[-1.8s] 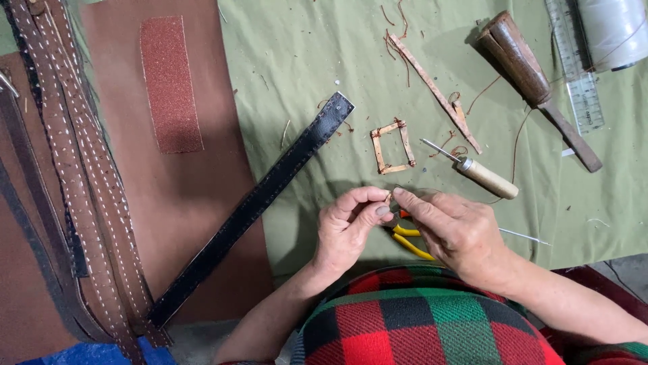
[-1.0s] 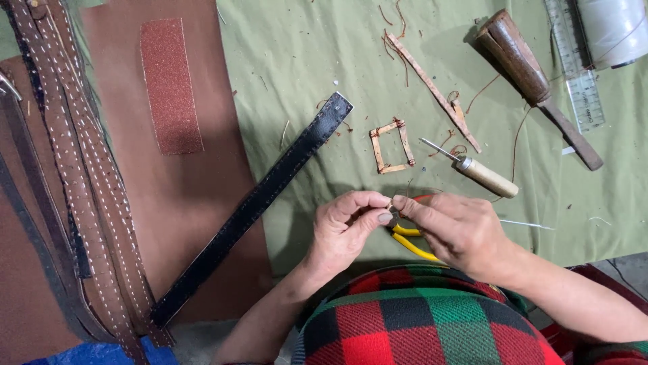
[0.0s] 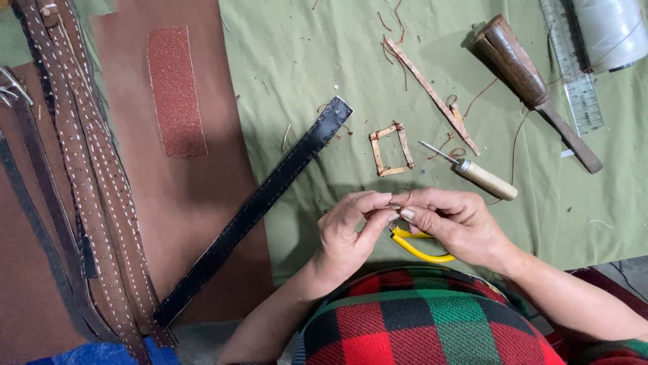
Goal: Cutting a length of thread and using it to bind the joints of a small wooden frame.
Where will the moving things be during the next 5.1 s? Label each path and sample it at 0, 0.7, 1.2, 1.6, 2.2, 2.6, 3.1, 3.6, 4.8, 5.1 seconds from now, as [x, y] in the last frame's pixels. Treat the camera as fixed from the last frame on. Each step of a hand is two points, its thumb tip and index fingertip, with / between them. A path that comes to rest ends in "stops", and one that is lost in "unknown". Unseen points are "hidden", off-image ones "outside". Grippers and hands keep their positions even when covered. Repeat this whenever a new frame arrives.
long thin metal rod: [495, 228] [495, 228] [495, 228] [495, 228] [495, 228] [402, 211] [426, 188] [436, 183] [528, 117] [528, 117]
short wooden stick: [391, 207] [391, 203] [388, 205] [354, 199] [332, 188] [338, 204] [374, 194] [399, 180] [385, 182] [384, 181]
long brown thread: [499, 201] [500, 204] [499, 204] [498, 202] [504, 176] [488, 185] [494, 167] [507, 168] [430, 194] [425, 191]
left hand: [391, 209]/[386, 194] [387, 205]/[387, 194] [389, 207]/[384, 200] [373, 197]/[368, 188] [335, 183]/[332, 183] [337, 206]/[344, 199] [367, 202]/[382, 190] [394, 182]/[404, 188] [382, 186]/[390, 182] [378, 185]/[388, 183]
right hand: [401, 215]/[388, 201] [407, 211]/[395, 197] [404, 216]/[393, 204] [410, 211]/[400, 197] [403, 199]/[395, 194] [405, 204]/[399, 188] [420, 202]/[418, 183] [415, 198]/[416, 187] [456, 174]/[457, 151] [458, 169]/[450, 156]

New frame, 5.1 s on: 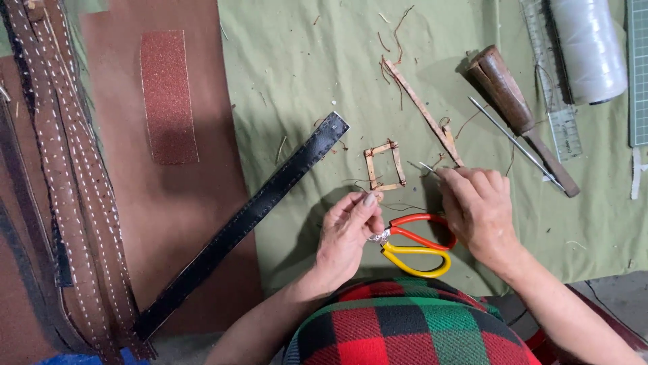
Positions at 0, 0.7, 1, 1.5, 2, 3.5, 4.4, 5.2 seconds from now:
wooden-handled awl: [455, 187] [436, 256] [430, 266] [426, 261] [425, 260] [422, 259] [423, 257] [426, 252]
long brown thread: [415, 208] [481, 210] [478, 211] [475, 214] stops
right hand: [447, 186]/[440, 173] [415, 234]/[401, 207] [402, 237]/[394, 198] [394, 233]/[387, 201] [391, 230]/[384, 203] [389, 228]/[381, 201] [387, 223]/[380, 201] [392, 227]/[385, 203]

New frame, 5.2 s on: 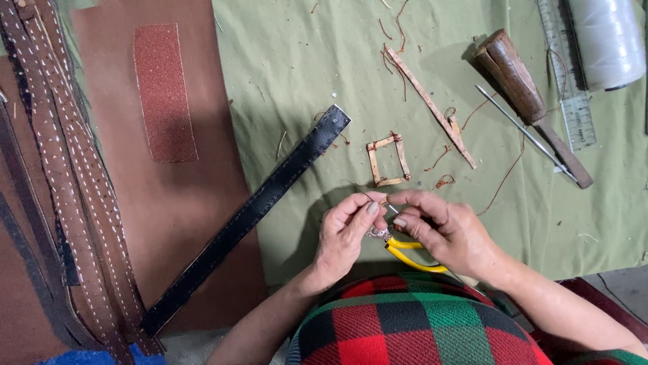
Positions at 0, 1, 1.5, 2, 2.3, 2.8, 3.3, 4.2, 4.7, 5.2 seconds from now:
wooden-handled awl: [434, 249] [442, 266] [427, 270] [424, 268] [433, 255] [423, 261] [430, 241] [433, 245] [433, 255] [437, 239]
short wooden stick: [380, 202] [385, 220] [387, 221] [384, 225] [380, 220] [378, 224] [389, 190] [383, 196] [384, 211] [383, 206]
long brown thread: [482, 211] [480, 213] [477, 211] [470, 213] [471, 214] [469, 211] [466, 203] stops
left hand: [375, 204]/[384, 196] [384, 223]/[386, 212] [385, 227]/[385, 217] [379, 226]/[383, 220] [376, 223]/[378, 218] [377, 225]/[378, 213] [361, 215]/[360, 211] [371, 226]/[367, 226] [386, 221]/[386, 200] [384, 211]/[385, 201]
right hand: [398, 224]/[391, 200] [403, 235]/[392, 206] [402, 240]/[401, 220] [430, 262]/[401, 242] [421, 263]/[408, 228] [422, 259]/[404, 235] [422, 250]/[412, 218] [434, 241]/[412, 219] [436, 245]/[406, 231] [421, 239]/[416, 212]

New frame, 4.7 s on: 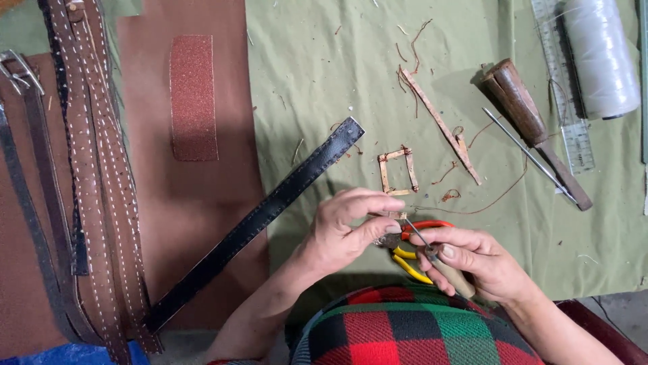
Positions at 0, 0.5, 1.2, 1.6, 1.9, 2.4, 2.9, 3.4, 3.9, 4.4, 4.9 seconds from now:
wooden-handled awl: [439, 263] [444, 247] [438, 252] [431, 260] [428, 257] [425, 248] [425, 249] [425, 251] [426, 253] [425, 256] [423, 248]
short wooden stick: [396, 215] [394, 212] [393, 215] [391, 211] [390, 208] [384, 202] stops
left hand: [397, 224]/[399, 205] [394, 217]/[396, 208] [390, 220]/[394, 211] [387, 217]/[391, 205] [389, 213]/[389, 202] [379, 203]/[383, 196] [375, 201]/[378, 193] [376, 205]/[381, 197] stops
right hand: [443, 253]/[414, 238] [428, 247]/[424, 220] [425, 255]/[417, 229] [433, 243]/[406, 241] [428, 247]/[405, 233] [415, 255]/[411, 227] [421, 252]/[407, 229] [423, 252]/[408, 230] [421, 249]/[407, 231] [424, 245]/[405, 237] [420, 253]/[410, 235]

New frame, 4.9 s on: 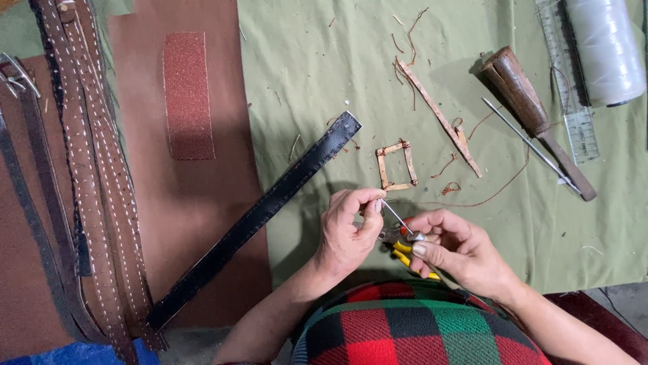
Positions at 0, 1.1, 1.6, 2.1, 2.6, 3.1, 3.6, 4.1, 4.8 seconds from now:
wooden-handled awl: [423, 244] [430, 241] [435, 239] [429, 239] [425, 241] [407, 245] [418, 241] stops
short wooden stick: [380, 198] [384, 202] [384, 206] [381, 208] [381, 195] [361, 207] [375, 195] [378, 200] [378, 201]
left hand: [374, 202]/[378, 194] [377, 206]/[386, 197] [376, 211]/[386, 199] [380, 212]/[386, 205] [380, 198]/[381, 190] [366, 186]/[365, 184] [368, 197]/[372, 193] [374, 203]/[375, 201] [374, 204]/[374, 201]
right hand: [420, 249]/[409, 231] [425, 250]/[417, 230] [426, 252]/[417, 229] [415, 245]/[408, 231] [418, 241]/[407, 222] [398, 254]/[396, 228] [414, 252]/[407, 227] stops

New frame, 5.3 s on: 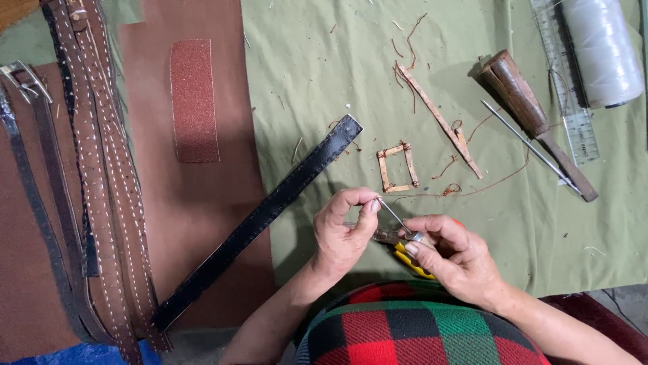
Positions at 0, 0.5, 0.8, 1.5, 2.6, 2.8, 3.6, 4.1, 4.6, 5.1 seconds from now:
wooden-handled awl: [419, 240] [419, 239] [419, 241] [423, 245] [456, 236] [452, 236] [439, 244] [421, 242] [436, 228] [440, 234]
short wooden stick: [377, 199] [376, 199] [378, 200] [382, 204] [363, 202] [358, 222] hidden hidden [351, 218] [337, 208]
left hand: [372, 202]/[373, 199] [373, 204]/[374, 199] [373, 205]/[375, 197] [377, 211]/[379, 201] [359, 204]/[367, 188] [371, 224]/[364, 208] [374, 228]/[367, 230] [390, 219]/[388, 208] [378, 207]/[377, 187] [361, 193]/[358, 177]
right hand: [412, 250]/[406, 227] [410, 249]/[407, 225] [410, 250]/[408, 227] [418, 256]/[409, 230] [434, 250]/[436, 220] [431, 248]/[432, 223] [418, 252]/[419, 232] [397, 245]/[395, 227] [407, 234]/[401, 203] [414, 236]/[410, 236]

